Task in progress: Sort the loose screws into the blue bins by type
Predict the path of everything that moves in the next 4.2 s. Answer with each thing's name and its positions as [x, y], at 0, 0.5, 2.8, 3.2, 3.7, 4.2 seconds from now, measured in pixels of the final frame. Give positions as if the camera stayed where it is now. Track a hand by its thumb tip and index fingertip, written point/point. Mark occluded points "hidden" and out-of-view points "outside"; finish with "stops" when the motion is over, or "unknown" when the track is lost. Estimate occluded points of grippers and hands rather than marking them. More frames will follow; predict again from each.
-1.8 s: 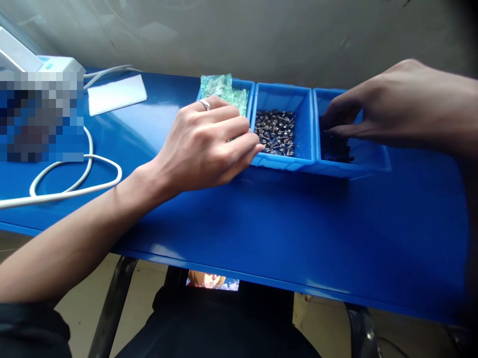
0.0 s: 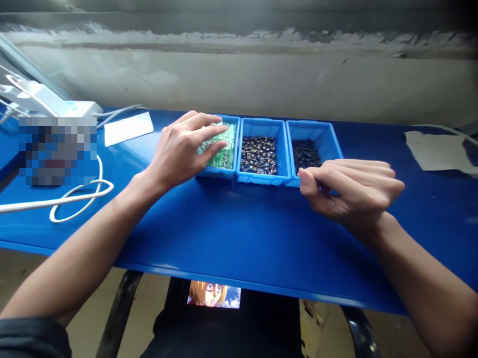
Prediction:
bunch of green plastic packets: [223, 145] [223, 145] [223, 207] [243, 224] [313, 235] [291, 259]
green packet of parts: hidden hidden hidden [209, 210] [217, 196] [212, 203]
green packet of parts: hidden hidden hidden hidden [254, 217] [240, 209]
left hand: [226, 144]/[229, 130] [232, 147]/[229, 125] [202, 221]/[172, 132] [203, 232]/[221, 206] [213, 233]/[245, 222] [206, 231]/[231, 216]
right hand: [298, 171]/[308, 185] [289, 178]/[296, 189] [217, 182]/[207, 181] [250, 218]/[227, 210] [301, 228]/[282, 214] [283, 252]/[269, 241]

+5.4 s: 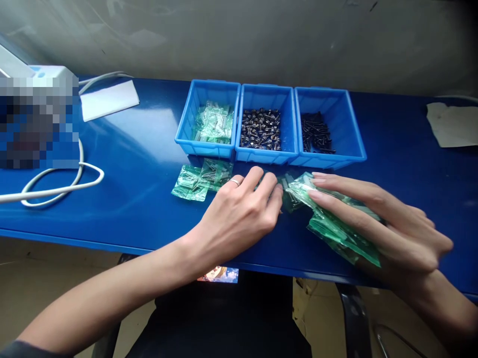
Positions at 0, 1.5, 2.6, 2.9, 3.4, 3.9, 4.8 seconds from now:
bunch of green plastic packets: [332, 221] [378, 230] [260, 231] [291, 230] [304, 251] [315, 267] [404, 266]
green packet of parts: hidden hidden hidden hidden [253, 230] [258, 217] [258, 217]
green packet of parts: hidden hidden hidden [214, 212] [239, 228] [228, 238] [238, 208]
green packet of parts: hidden hidden hidden hidden hidden [208, 228] [191, 204]
left hand: [277, 202]/[276, 186] [297, 202]/[308, 188] [222, 215]/[235, 196] [204, 214]/[212, 203] [236, 290]/[242, 256] [199, 238]/[223, 228] [191, 232]/[213, 219]
right hand: [320, 210]/[312, 192] [353, 234]/[362, 201] [244, 230]/[222, 206] [266, 220]/[247, 202] unknown

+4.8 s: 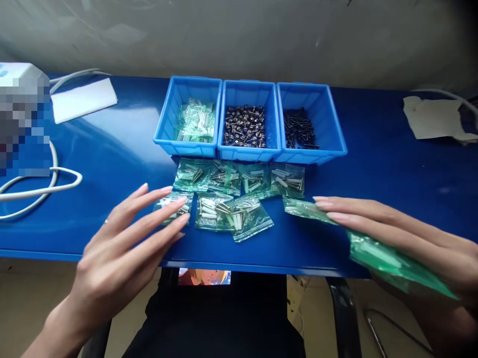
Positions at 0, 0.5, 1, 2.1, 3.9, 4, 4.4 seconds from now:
bunch of green plastic packets: [381, 257] [397, 242] [412, 230] [297, 200] [242, 186] stops
green packet of parts: [249, 217] [253, 210] [258, 214] hidden [253, 223] stops
green packet of parts: [174, 207] [192, 212] stops
green packet of parts: [306, 210] [300, 214] [294, 216] stops
handful of green plastic packets: [196, 121] [196, 121] [196, 121] [196, 121] [181, 127] [178, 124] [174, 55]
left hand: [175, 235]/[195, 221] [250, 263]/[266, 244] [246, 252]/[265, 233] [224, 241]/[210, 174] [192, 201]/[173, 162] [177, 186]/[165, 154] [146, 168]/[122, 129]

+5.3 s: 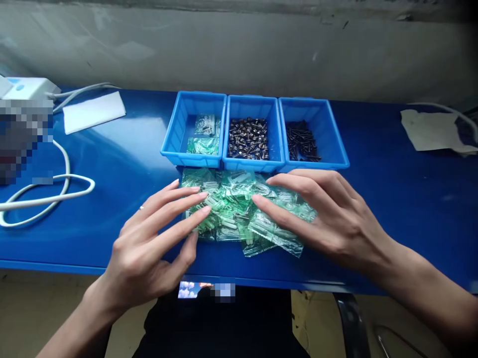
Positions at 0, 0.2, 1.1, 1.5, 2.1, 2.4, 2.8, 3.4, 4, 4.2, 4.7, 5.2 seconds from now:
small bunch of green packets: [204, 136] [204, 136] [208, 137] [225, 154] [268, 199] [268, 199] [268, 199] [278, 209] [209, 207] [206, 204] [203, 203] [192, 199]
left hand: [191, 227]/[212, 213] [180, 161]/[199, 145] [212, 138]/[205, 132] unknown
right hand: [280, 205]/[255, 196] [293, 215]/[269, 210] [289, 238]/[284, 214] [314, 208]/[304, 196] [285, 222]/[277, 202] [295, 233]/[292, 222] [318, 272]/[295, 258] [336, 268]/[305, 246] [288, 251]/[275, 220] [283, 250]/[269, 221] [276, 236]/[265, 206] [296, 217]/[277, 204]

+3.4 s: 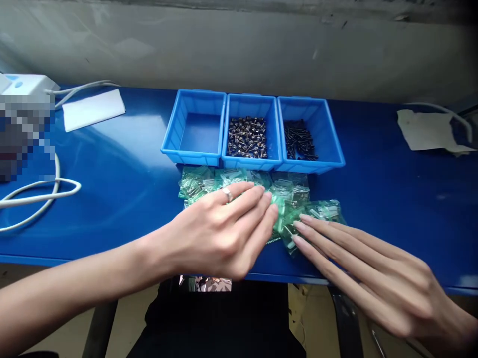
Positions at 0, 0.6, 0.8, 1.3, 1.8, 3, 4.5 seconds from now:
small bunch of green packets: [276, 207] [209, 204] [207, 202] [204, 201] [193, 197] stops
handful of silver screws: [247, 137] [247, 137] [247, 137] [247, 137] [247, 137] [246, 136] [259, 134]
left hand: [261, 225]/[278, 210] [218, 246]/[235, 207] [224, 244]/[237, 203] [233, 240]/[232, 193] [228, 247]/[241, 225] [229, 160]/[229, 148] [219, 159]/[230, 141]
right hand: [331, 264]/[302, 242] [286, 248]/[273, 217] [281, 247]/[267, 218] [274, 233]/[264, 204] [294, 215]/[276, 202] [246, 143]/[255, 135] [259, 144]/[255, 134]

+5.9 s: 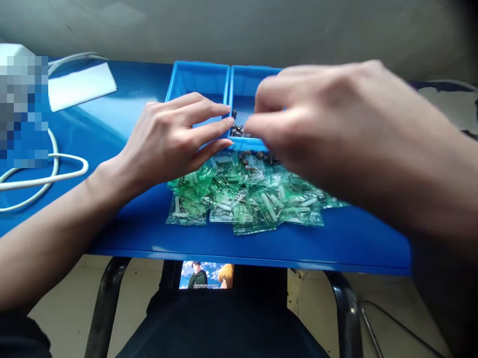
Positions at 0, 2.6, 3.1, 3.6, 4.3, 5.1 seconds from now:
left hand: [223, 147]/[231, 127] [229, 142]/[231, 134] [230, 144]/[235, 130] [229, 142]/[235, 130] [234, 142]/[234, 134] [233, 142]/[233, 134]
right hand: [278, 124]/[260, 144] [226, 126]/[241, 142] [249, 155]/[242, 156] unknown

